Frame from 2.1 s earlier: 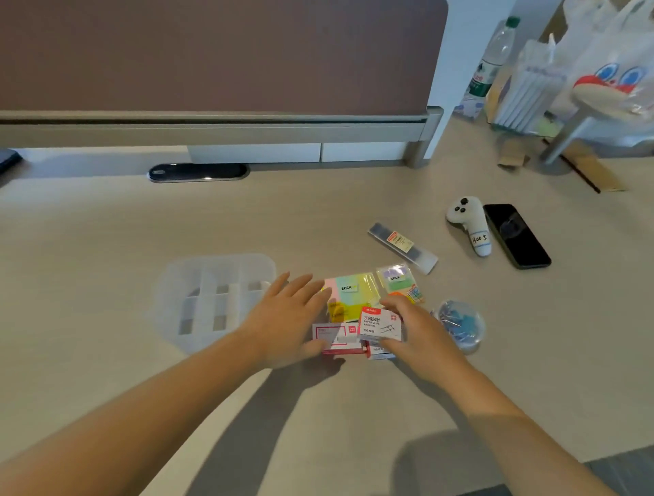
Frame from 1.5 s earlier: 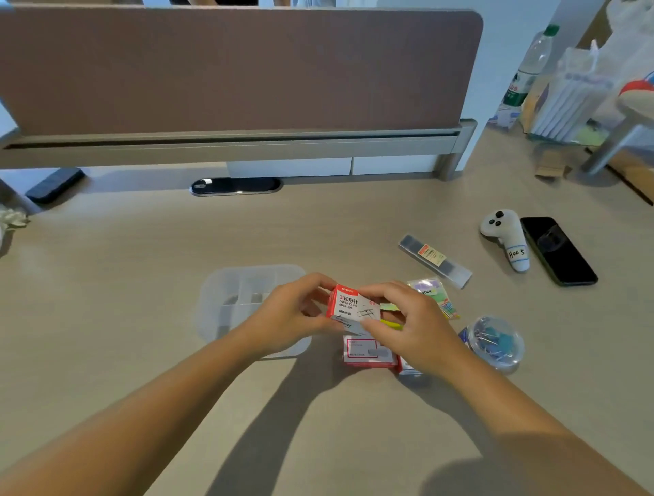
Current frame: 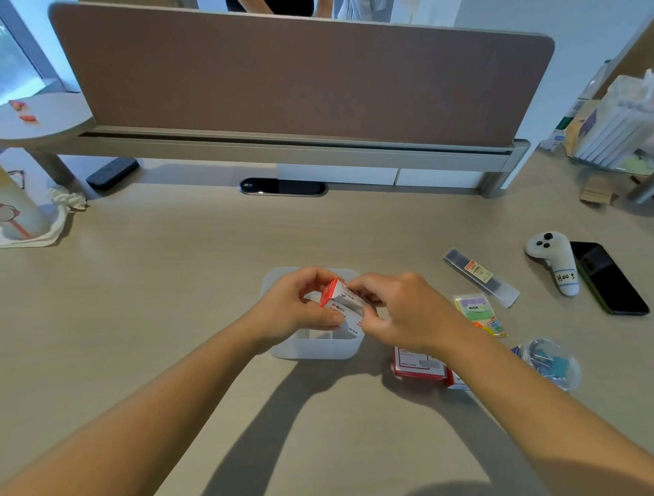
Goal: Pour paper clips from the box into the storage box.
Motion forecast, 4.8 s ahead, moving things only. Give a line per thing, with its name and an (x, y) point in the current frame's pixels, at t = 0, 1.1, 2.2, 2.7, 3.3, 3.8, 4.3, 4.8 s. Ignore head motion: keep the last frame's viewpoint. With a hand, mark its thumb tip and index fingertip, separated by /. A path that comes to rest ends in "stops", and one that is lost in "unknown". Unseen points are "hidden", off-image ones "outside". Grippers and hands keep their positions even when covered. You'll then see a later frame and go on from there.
small red and white paper clip box: (343, 305) (296, 319) (264, 317) (278, 311) (274, 310) (276, 311) (276, 314) (274, 316)
left hand: (343, 318)/(347, 288) (295, 315)/(298, 289) (266, 305)/(274, 278) (282, 302)/(280, 281) (278, 302)/(263, 281) (274, 305)/(269, 290) (272, 310)/(269, 292) (265, 303)/(267, 299)
right hand: (358, 300)/(339, 282) (324, 269)/(336, 280) (286, 286)/(273, 283) (291, 290)/(280, 285) (284, 298)/(277, 289) (285, 300)/(280, 287) (284, 303)/(277, 292) (283, 306)/(275, 295)

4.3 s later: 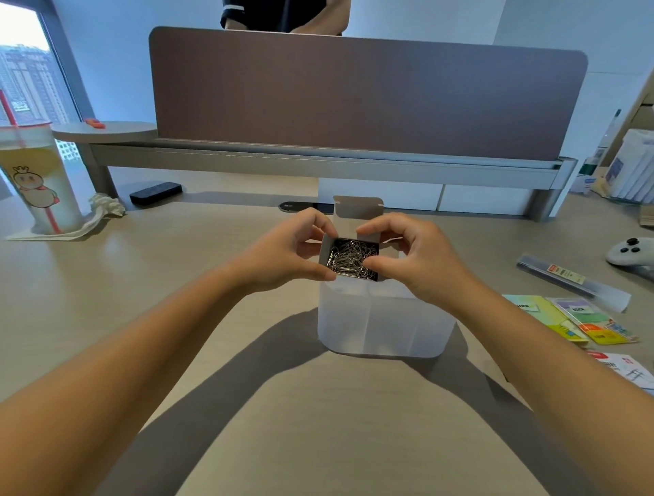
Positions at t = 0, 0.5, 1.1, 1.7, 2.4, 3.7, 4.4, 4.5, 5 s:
small red and white paper clip box: (353, 257) (351, 259) (351, 259) (344, 260) (344, 257) (345, 257) (344, 255) (345, 255) (335, 251)
left hand: (337, 273)/(340, 237) (329, 265)/(339, 243) (333, 262)/(343, 239) (326, 259)/(334, 237) (328, 255)/(335, 236) (329, 252)/(335, 239) (324, 260)/(336, 238) (327, 260)/(338, 237) (332, 264)/(330, 220)
right hand: (356, 258)/(354, 231) (355, 262)/(351, 235) (355, 264)/(350, 236) (348, 268)/(339, 233) (355, 267)/(341, 231) (361, 269)/(339, 240) (365, 271)/(349, 242) (365, 265)/(349, 236) (357, 241)/(346, 213)

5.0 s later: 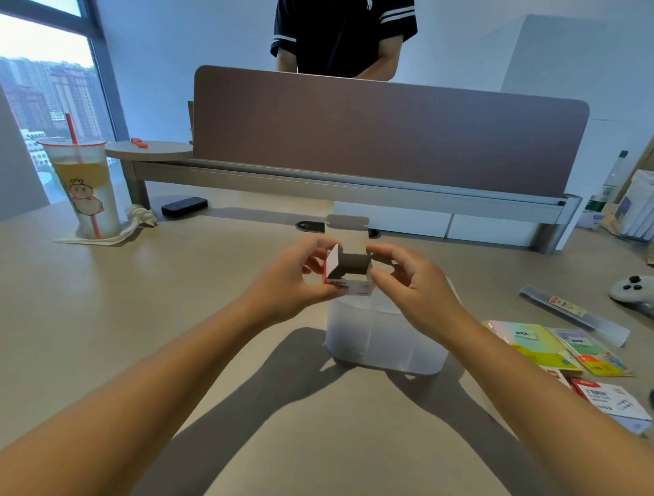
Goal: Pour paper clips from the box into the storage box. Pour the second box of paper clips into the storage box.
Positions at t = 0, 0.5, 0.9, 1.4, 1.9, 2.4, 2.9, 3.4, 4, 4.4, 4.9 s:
small red and white paper clip box: (348, 270) (243, 339) (244, 314) (235, 311) stops
small red and white paper clip box: (613, 404) (613, 404) (613, 404) (613, 404) (595, 407) (600, 442) (460, 426) (419, 420) (412, 415) (413, 403) (384, 364)
left hand: (345, 281)/(346, 243) (245, 349)/(228, 315) (244, 328)/(219, 288) (410, 435)/(405, 381) (513, 460)/(491, 402) (521, 452)/(512, 390) (457, 435)/(458, 392) (414, 416)/(426, 381) (402, 415)/(414, 378) (401, 414)/(404, 352) (376, 375)/(381, 324)
right hand: (368, 263)/(359, 237) (323, 411)/(309, 367) (323, 414)/(316, 366) (445, 439)/(429, 402) (576, 414)/(586, 360) (573, 455)/(587, 401) (460, 426)/(453, 389) (424, 415)/(412, 376) (424, 396)/(406, 367) (441, 330)/(444, 329) (404, 314)/(416, 334)

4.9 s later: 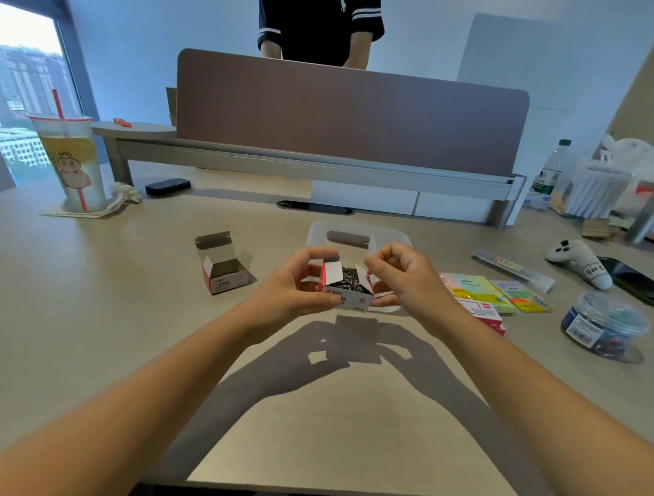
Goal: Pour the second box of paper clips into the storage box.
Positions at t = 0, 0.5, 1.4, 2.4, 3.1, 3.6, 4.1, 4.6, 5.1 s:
small red and white paper clip box: (346, 283) (336, 233) (338, 226) (334, 223) (331, 226) stops
left hand: (341, 295)/(344, 254) (331, 234)/(342, 204) (329, 234)/(326, 210) (323, 225)/(333, 194) (318, 231)/(322, 207) (320, 232)/(325, 213) (316, 224)/(322, 215) (316, 225)/(320, 214) (317, 229)/(321, 217)
right hand: (363, 249)/(372, 263) (347, 210)/(348, 213) (345, 218)/(351, 206) (341, 216)/(344, 203) (335, 225)/(337, 208) (337, 227)/(339, 209) (334, 230)/(335, 211) stops

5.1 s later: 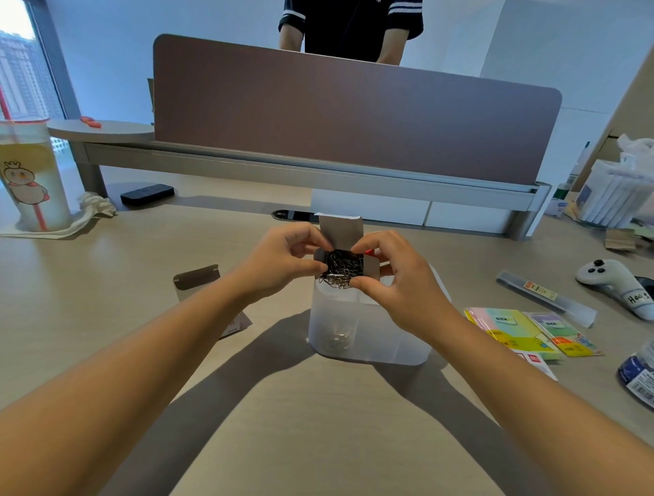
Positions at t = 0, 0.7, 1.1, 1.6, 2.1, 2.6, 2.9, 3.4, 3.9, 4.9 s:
small red and white paper clip box: (341, 264) (340, 262) (341, 262) (340, 260) (339, 260) (340, 255) (339, 255) (344, 255) (323, 280) (222, 341)
left hand: (326, 264)/(332, 252) (321, 265)/(331, 247) (321, 266)/(331, 248) (320, 264)/(331, 248) (319, 263)/(330, 249) (317, 257)/(329, 248) (316, 254)/(327, 244) (331, 269)/(337, 238) (321, 293)/(314, 248) (228, 356)/(197, 295)
right hand: (345, 272)/(347, 246) (347, 277)/(348, 254) (347, 277)/(349, 252) (353, 276)/(349, 257) (357, 276)/(350, 256) (359, 275)/(354, 257) (357, 273)/(350, 251) (353, 258)/(354, 239) (363, 264)/(360, 230) (333, 422)/(323, 378)

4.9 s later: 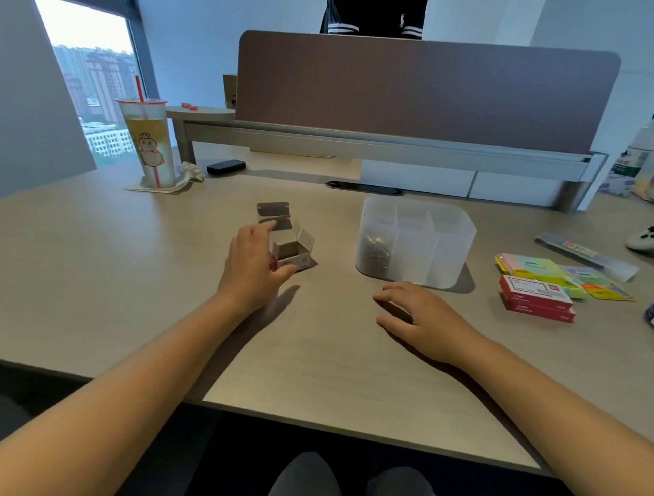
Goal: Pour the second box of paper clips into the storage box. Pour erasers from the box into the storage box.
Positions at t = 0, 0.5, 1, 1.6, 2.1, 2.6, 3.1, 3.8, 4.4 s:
flat red and white box sleeve: (535, 292) (535, 292) (531, 293) (426, 292) (404, 276) (405, 281) (401, 304) (428, 310) (428, 309)
inner box tray with gray strips: hidden hidden hidden hidden hidden hidden (370, 298) (361, 293) (397, 260)
left hand: (296, 262)/(275, 218) (474, 332)/(460, 304) (491, 329)/(476, 294) (420, 307)/(422, 279) (399, 291)/(395, 260) (391, 299)/(394, 263) (388, 313)/(393, 268) (354, 296)/(362, 270) (396, 260)/(401, 239)
right hand: (372, 308)/(366, 283) (511, 316)/(501, 296) (526, 296)/(532, 270) (419, 298)/(441, 267) (407, 279)/(432, 271) (409, 287)/(428, 276) (395, 310)/(397, 271) (416, 315)/(419, 285) (405, 252)/(408, 251)

